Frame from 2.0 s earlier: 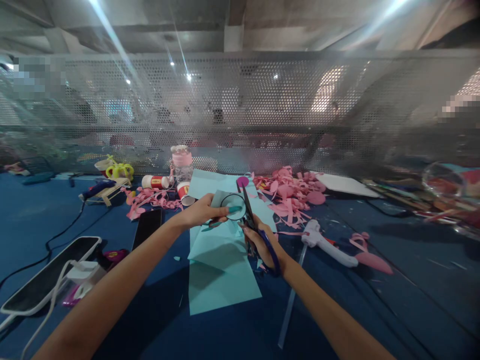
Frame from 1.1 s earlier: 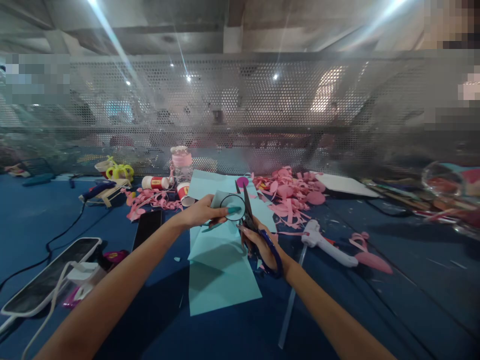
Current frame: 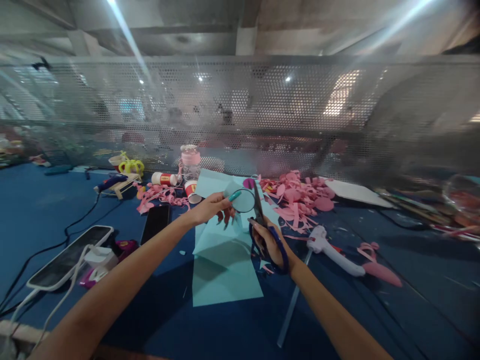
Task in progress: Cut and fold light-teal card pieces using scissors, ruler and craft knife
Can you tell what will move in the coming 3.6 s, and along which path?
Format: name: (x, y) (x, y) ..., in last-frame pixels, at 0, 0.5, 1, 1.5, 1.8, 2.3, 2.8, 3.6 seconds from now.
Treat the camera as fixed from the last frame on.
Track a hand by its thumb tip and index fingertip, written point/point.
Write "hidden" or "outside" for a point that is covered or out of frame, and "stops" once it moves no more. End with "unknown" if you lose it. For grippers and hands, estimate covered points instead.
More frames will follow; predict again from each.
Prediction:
teal card piece with black ring: (242, 201) (252, 202) (245, 206) (249, 206) (253, 202) (242, 204) (241, 204) (239, 206)
left hand: (235, 199)/(232, 215) (171, 212)/(157, 205) (188, 210)/(187, 200) (245, 210)/(234, 209) (248, 203)/(239, 206) (248, 207)/(240, 199) (244, 207)/(236, 204) (244, 210)/(235, 206)

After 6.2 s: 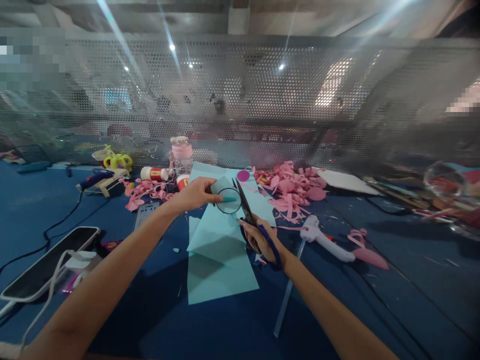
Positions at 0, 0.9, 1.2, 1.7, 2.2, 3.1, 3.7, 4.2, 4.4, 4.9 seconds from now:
blue-handled scissors: hidden (253, 218) (254, 218) (255, 218) (255, 217) (276, 215) (252, 218) stops
teal card piece with black ring: (228, 200) (234, 194) (234, 195) (235, 195) (237, 192) (214, 173) (229, 184) (234, 191) stops
left hand: (229, 201)/(223, 196) (233, 190)/(224, 178) (234, 191)/(227, 179) (233, 191)/(227, 180) (237, 193)/(225, 180) (220, 174)/(204, 167) (233, 186)/(218, 176) (238, 192)/(226, 182) stops

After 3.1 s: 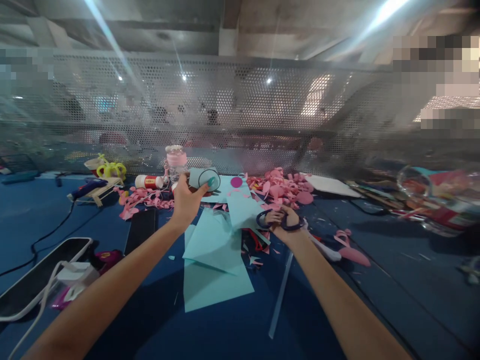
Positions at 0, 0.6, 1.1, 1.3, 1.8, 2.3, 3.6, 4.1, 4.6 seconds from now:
blue-handled scissors: (268, 219) (245, 221) (244, 222) (244, 223) (245, 222) (246, 221) (248, 225) stops
teal card piece with black ring: (209, 180) (222, 190) (227, 196) (228, 198) (229, 199) (228, 198) (225, 197) (217, 188) (224, 193)
left hand: (214, 181)/(199, 175) (226, 192)/(213, 183) (231, 197)/(220, 188) (231, 198)/(221, 189) (231, 199)/(222, 191) (231, 198)/(221, 189) (228, 195)/(221, 188) (220, 185)/(211, 178) (228, 193)/(217, 185)
right hand: (278, 195)/(283, 212) (237, 222)/(237, 230) (237, 224)/(237, 232) (237, 223)/(236, 231) (238, 221)/(237, 230) (238, 221)/(239, 230) (241, 226)/(243, 235) (245, 224)/(242, 232) (241, 226)/(240, 235)

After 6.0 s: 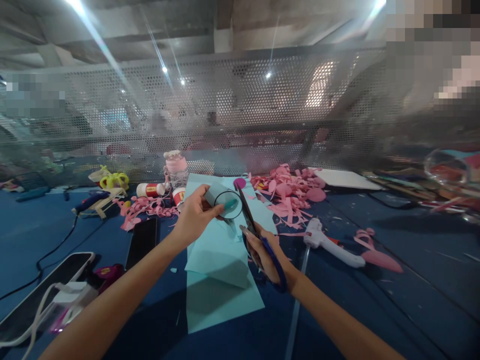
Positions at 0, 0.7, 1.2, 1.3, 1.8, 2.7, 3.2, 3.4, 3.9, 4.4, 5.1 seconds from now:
teal card piece with black ring: (227, 205) (227, 209) (224, 209) (223, 209) (220, 209) (222, 208) (221, 209) (219, 209) (219, 212) (229, 201) (225, 202)
left hand: (231, 205)/(220, 194) (231, 210)/(219, 196) (227, 212)/(217, 192) (225, 213)/(216, 191) (222, 210)/(215, 190) (226, 211)/(219, 194) (223, 211)/(215, 191) (222, 212)/(215, 192) (221, 217)/(215, 194) (227, 201)/(221, 204) (235, 208)/(226, 208)

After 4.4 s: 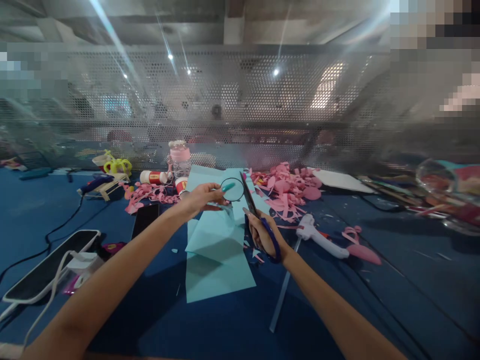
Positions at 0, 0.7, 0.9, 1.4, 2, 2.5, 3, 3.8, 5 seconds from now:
teal card piece with black ring: (232, 190) (229, 190) (229, 192) (230, 193) (231, 194) (231, 194) (230, 193) (229, 192) (226, 199)
left hand: (230, 190)/(224, 193) (238, 196)/(229, 196) (239, 197)/(230, 197) (240, 198)/(231, 198) (241, 200)/(231, 200) (242, 198)/(232, 198) (242, 200)/(230, 199) (240, 200)/(229, 201) (234, 210)/(224, 208)
right hand: (246, 212)/(248, 222) (244, 218)/(242, 227) (244, 218)/(244, 228) (245, 217)/(245, 228) (244, 217)/(246, 228) (244, 218)/(244, 227) (244, 218)/(245, 227) (243, 217)/(242, 223) (241, 221)/(243, 228)

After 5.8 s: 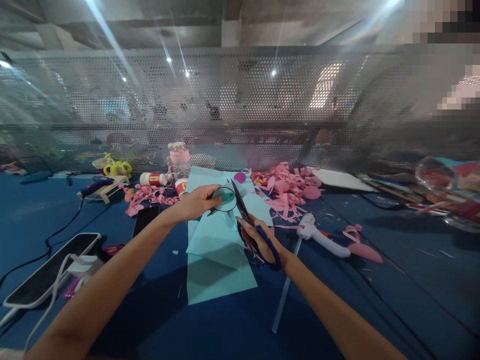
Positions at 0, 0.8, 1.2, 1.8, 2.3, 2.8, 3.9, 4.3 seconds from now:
blue-handled scissors: (248, 219) (247, 219) (247, 220) (257, 209) (263, 209) (263, 213) (259, 229) (258, 227)
teal card piece with black ring: (224, 199) (223, 201) (222, 204) (225, 207) (230, 218) (231, 218) (234, 210) (232, 205)
left hand: (230, 199)/(222, 204) (229, 204)/(222, 207) (228, 206)/(222, 209) (230, 209)/(222, 206) (234, 213)/(228, 208) (230, 213)/(225, 209) (234, 216)/(232, 206) (236, 213)/(231, 201)
right hand: (240, 220)/(244, 231) (239, 223)/(240, 228) (237, 225)/(239, 230) (249, 209)/(250, 221) (240, 220)/(246, 214) (241, 218)/(251, 218) (247, 230)/(250, 235) (248, 230)/(252, 236)

